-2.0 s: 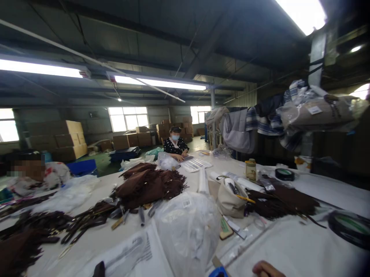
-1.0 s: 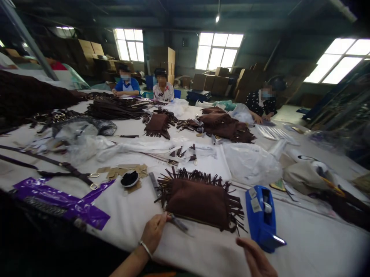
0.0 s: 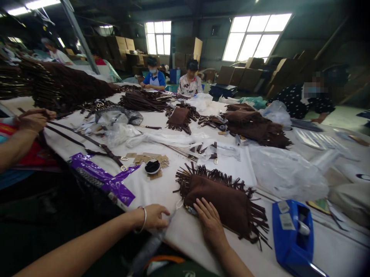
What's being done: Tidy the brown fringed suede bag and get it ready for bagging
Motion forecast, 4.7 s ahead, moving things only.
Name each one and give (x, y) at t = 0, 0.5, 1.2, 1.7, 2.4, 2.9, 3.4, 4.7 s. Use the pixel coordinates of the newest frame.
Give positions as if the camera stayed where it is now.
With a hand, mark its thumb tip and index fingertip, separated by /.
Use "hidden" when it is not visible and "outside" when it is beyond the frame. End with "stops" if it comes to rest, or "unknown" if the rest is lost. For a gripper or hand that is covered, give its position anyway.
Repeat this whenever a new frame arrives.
brown fringed suede bag: (220, 202) (222, 206) (220, 203) (216, 202) (218, 206) (218, 206) (219, 204) (221, 210)
plastic-wrapped folded strap: (154, 243) (197, 217) (192, 212) (196, 210) (195, 216) hidden hidden hidden
kraft paper hang tag: hidden hidden (162, 162) (165, 175) (170, 196) (210, 206) hidden hidden
left hand: (168, 222)/(171, 216) (205, 221)/(206, 222) (170, 175)/(176, 174) (183, 194)/(188, 202) (169, 202)/(172, 202) (201, 210)/(205, 206) (176, 211)/(179, 218) (201, 209)/(204, 195)
right hand: (207, 218)/(195, 205) (199, 221)/(195, 205) (210, 221)/(197, 201) (208, 214)/(199, 200) (210, 222)/(198, 206) (214, 237)/(205, 222) (212, 219)/(201, 204) (210, 220)/(206, 207)

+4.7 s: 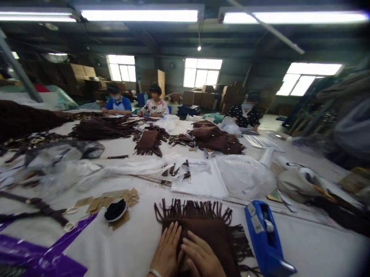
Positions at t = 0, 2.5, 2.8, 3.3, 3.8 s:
brown fringed suede bag: (199, 242) (204, 240) (204, 246) (204, 247) (209, 250)
right hand: (189, 262)/(183, 246) (247, 264)/(240, 242) (261, 270)/(254, 247) (272, 271)/(240, 260) unknown

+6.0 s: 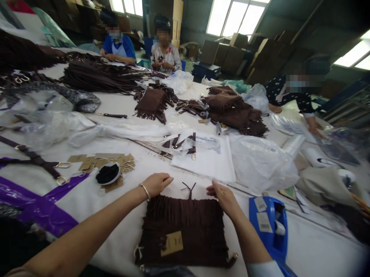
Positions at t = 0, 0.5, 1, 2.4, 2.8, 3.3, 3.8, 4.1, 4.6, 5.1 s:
brown fringed suede bag: (184, 231) (180, 232) (189, 236) (190, 238) (184, 253) (185, 253) (185, 250) (186, 250) (182, 248) (186, 244)
left hand: (175, 179)/(174, 185) (162, 211)/(170, 205) (194, 223)/(202, 208) unknown
right hand: (213, 183)/(207, 191) (186, 234)/(178, 224) (217, 209)/(213, 196) (225, 233)/(226, 217) (224, 250)/(218, 237) (239, 244)/(233, 228) (229, 226)/(225, 224) (225, 238)/(223, 233) outside/(218, 260) (198, 243)/(198, 223)

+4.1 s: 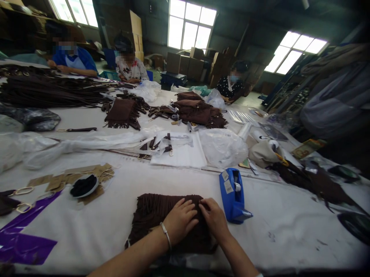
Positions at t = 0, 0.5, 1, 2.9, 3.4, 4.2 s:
translucent plastic packaging bag: hidden hidden hidden (201, 165) (212, 167) (189, 157)
left hand: (197, 222)/(200, 213) (202, 230)/(203, 214) (162, 221)/(165, 218) (190, 174)/(188, 178) (199, 172)/(195, 172) (157, 173)/(160, 171)
right hand: (202, 205)/(200, 204) (204, 233)/(197, 221) (183, 219)/(180, 203) unknown

